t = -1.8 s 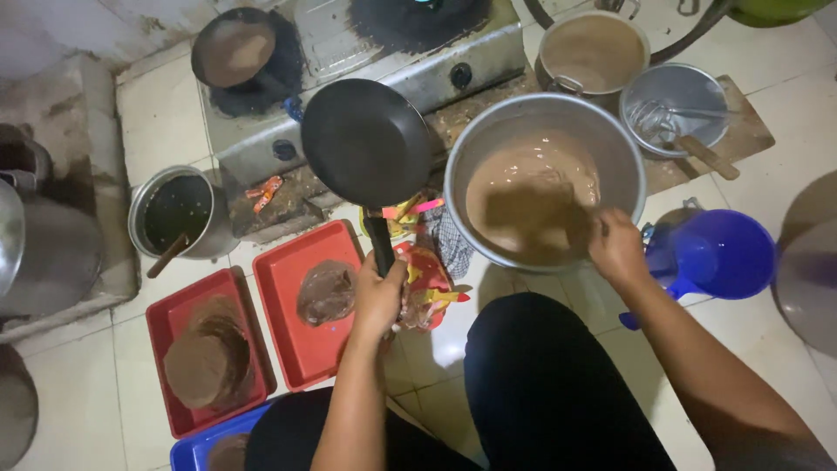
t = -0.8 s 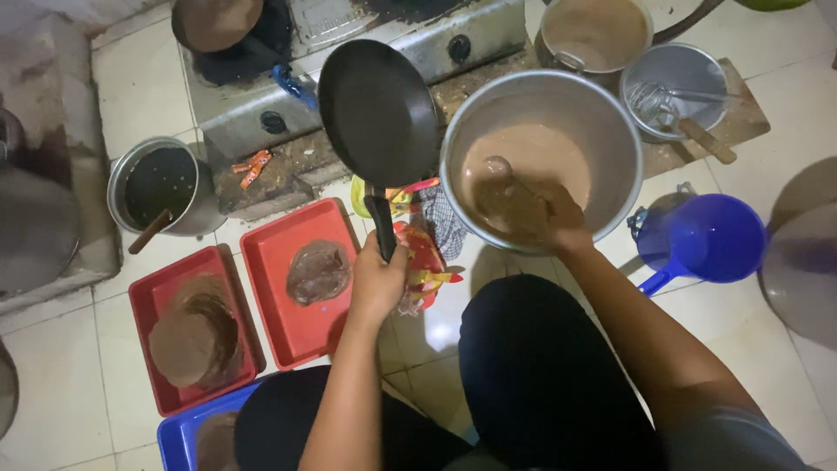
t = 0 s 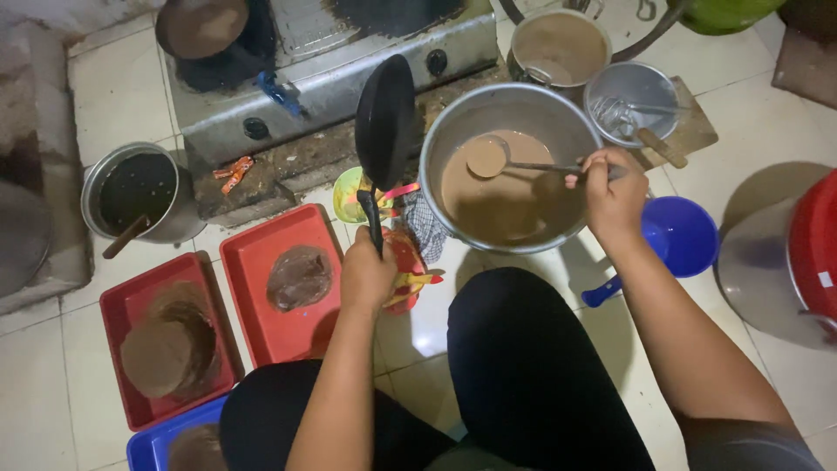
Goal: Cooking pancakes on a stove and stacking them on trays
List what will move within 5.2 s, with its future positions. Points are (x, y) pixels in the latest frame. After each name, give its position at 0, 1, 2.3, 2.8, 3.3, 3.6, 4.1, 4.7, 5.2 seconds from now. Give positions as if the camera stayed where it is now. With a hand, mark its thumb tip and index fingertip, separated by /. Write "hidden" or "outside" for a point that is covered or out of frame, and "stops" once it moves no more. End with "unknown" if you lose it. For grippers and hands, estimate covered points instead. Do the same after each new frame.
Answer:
black frying pan with frayed handle wrap: (386, 124) (384, 146) (440, 155) (397, 124) (406, 176) (423, 160) (385, 121) (408, 186) (366, 107)
metal ladle: (530, 165) (542, 152) (526, 95) (580, 110) (573, 188) (580, 185) (570, 187) (552, 198) (534, 205)
left hand: (387, 245)/(377, 245) (399, 233)/(401, 245) (432, 245)/(422, 264) (424, 247)/(421, 248) (412, 257)/(414, 265) (426, 251)/(420, 270) (415, 253)/(410, 251) (409, 261)/(407, 269) (410, 247)/(401, 247)
right hand: (592, 163)/(579, 179) (628, 137)/(608, 153) (637, 87)/(622, 94) (719, 136)/(706, 140) (651, 197)/(640, 194) (658, 194)/(646, 193) (649, 200)/(639, 199) (625, 201)/(607, 204) (590, 213)/(582, 209)

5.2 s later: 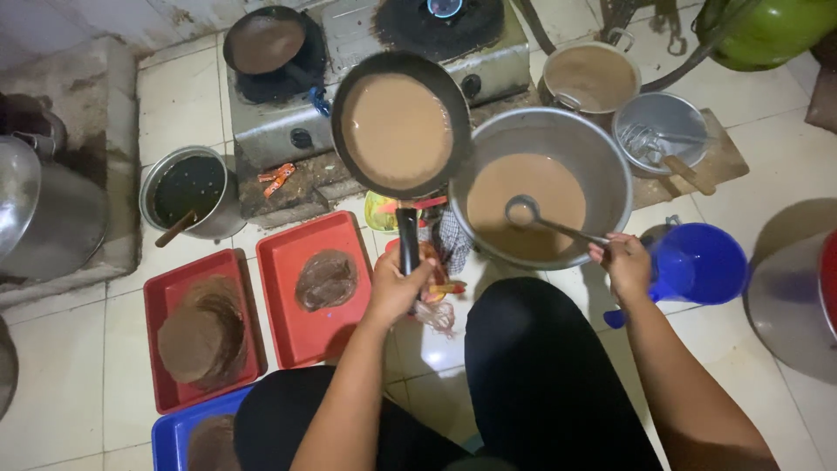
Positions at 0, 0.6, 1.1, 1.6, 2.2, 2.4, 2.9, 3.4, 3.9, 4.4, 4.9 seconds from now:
black frying pan with frayed handle wrap: (400, 126) (402, 175) (396, 147) (357, 108) (382, 194) (382, 207) (389, 207) (344, 110) (395, 60) outside outside
metal ladle: (560, 228) (552, 233) (554, 227) (548, 226) (542, 225) (544, 224) stops
left hand: (433, 262)/(424, 261) (408, 267)/(405, 266) (429, 265)/(421, 266) (420, 258)/(409, 255) (396, 284)/(398, 301) (387, 287)/(391, 304) (391, 301)/(395, 298) (399, 215)/(427, 229) (418, 212)/(419, 215) (374, 213)/(382, 215) (379, 212)/(382, 215)
right hand: (617, 240)/(609, 236) (611, 239)/(606, 233) (612, 243)/(611, 232) (606, 249)/(603, 243) (590, 257)/(600, 249) (597, 252)/(614, 242) (608, 246)/(606, 237) (430, 236)/(415, 224) (447, 134)/(446, 142) (466, 12)/(456, 16) (468, 31)/(446, 51)

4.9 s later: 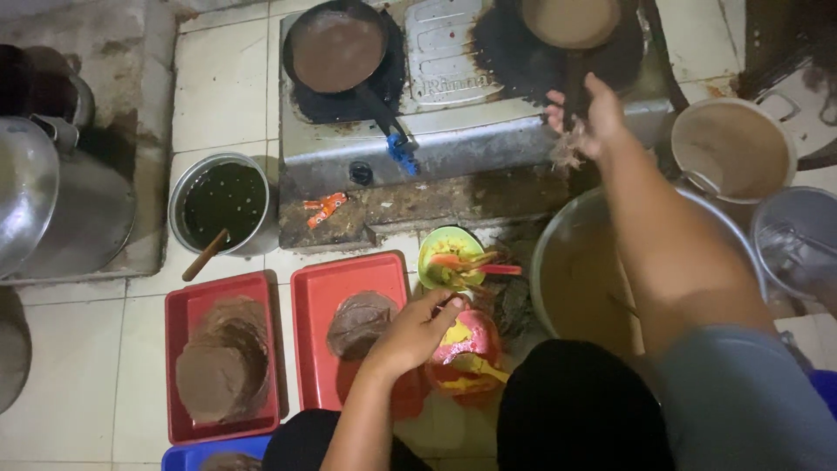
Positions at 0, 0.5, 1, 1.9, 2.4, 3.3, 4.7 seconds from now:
thin brown pancake: (360, 323) (360, 323) (360, 323) (360, 323) (360, 323) (359, 327) (341, 329)
left hand: (455, 307)/(452, 298) (486, 313)/(482, 306) (359, 328)/(371, 310) (321, 440)/(320, 432) (336, 369)/(333, 362) (337, 339)/(333, 340) (341, 354)/(338, 328)
right hand: (593, 75)/(556, 91) (599, 109)/(604, 107) (652, 322)/(632, 298) (497, 414)/(487, 400) (401, 384)/(398, 379) (381, 327)/(377, 324) (350, 334)/(348, 334)

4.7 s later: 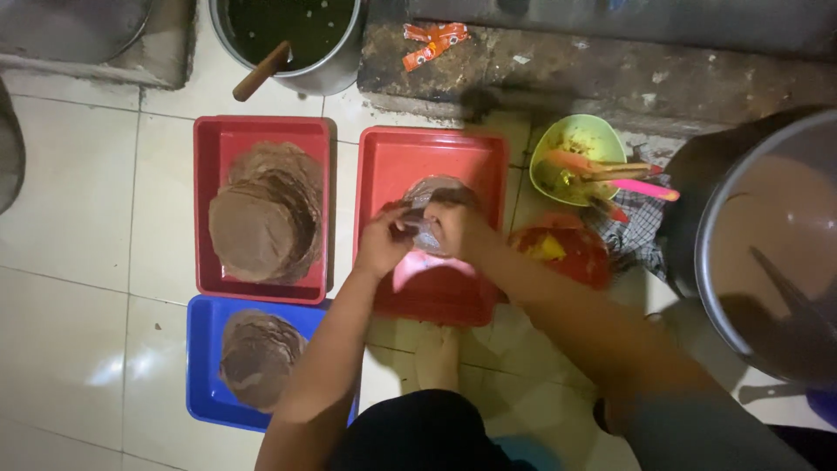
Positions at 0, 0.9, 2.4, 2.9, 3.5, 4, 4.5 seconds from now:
thin brown pancake: (425, 216) (434, 155) (429, 233) (332, 300) (277, 344) (264, 341) (268, 322)
left hand: (408, 241)/(407, 211) (405, 167)/(405, 157) (412, 242)/(407, 226) (313, 332)/(299, 321) (228, 365)/(193, 360) (260, 332)/(210, 325) outside/(612, 436)
right hand: (430, 222)/(426, 222) (457, 162)/(458, 156) (451, 225)/(450, 217) (343, 304)/(337, 302) (269, 318)/(257, 303) (371, 324)/(360, 314) (567, 336)/(575, 331)

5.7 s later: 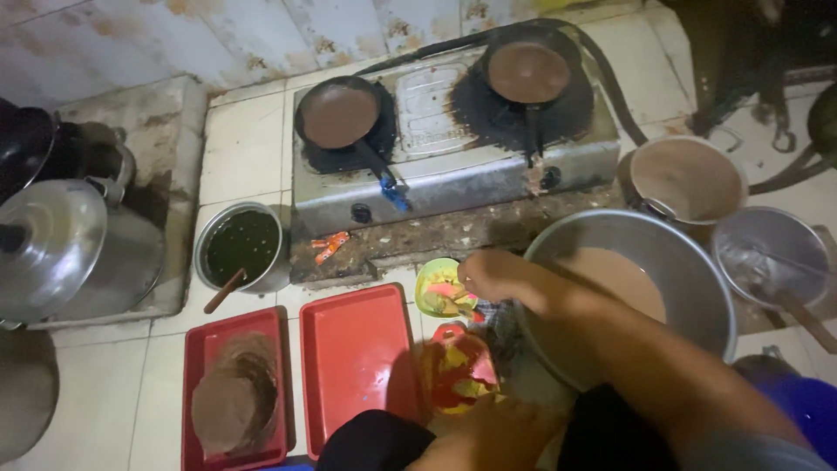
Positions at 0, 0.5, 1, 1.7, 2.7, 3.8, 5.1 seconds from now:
right hand: (469, 286)/(471, 286) (459, 281)/(462, 281) (457, 284)/(456, 278) (459, 284)/(455, 276) (455, 285)/(449, 274) (451, 280)/(447, 268) (449, 280)/(445, 268)

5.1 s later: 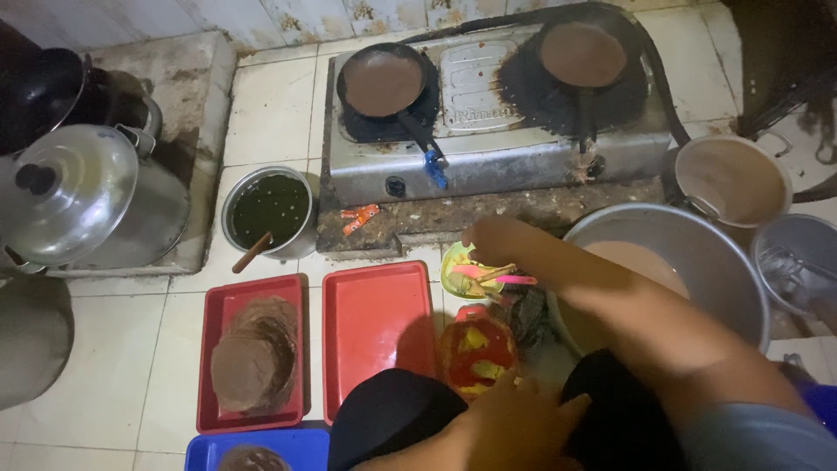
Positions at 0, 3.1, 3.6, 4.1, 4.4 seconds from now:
right hand: (475, 256)/(471, 245) (458, 122)/(459, 133) (503, 124)/(504, 129) (555, 342)/(535, 328) (534, 333)/(529, 328)

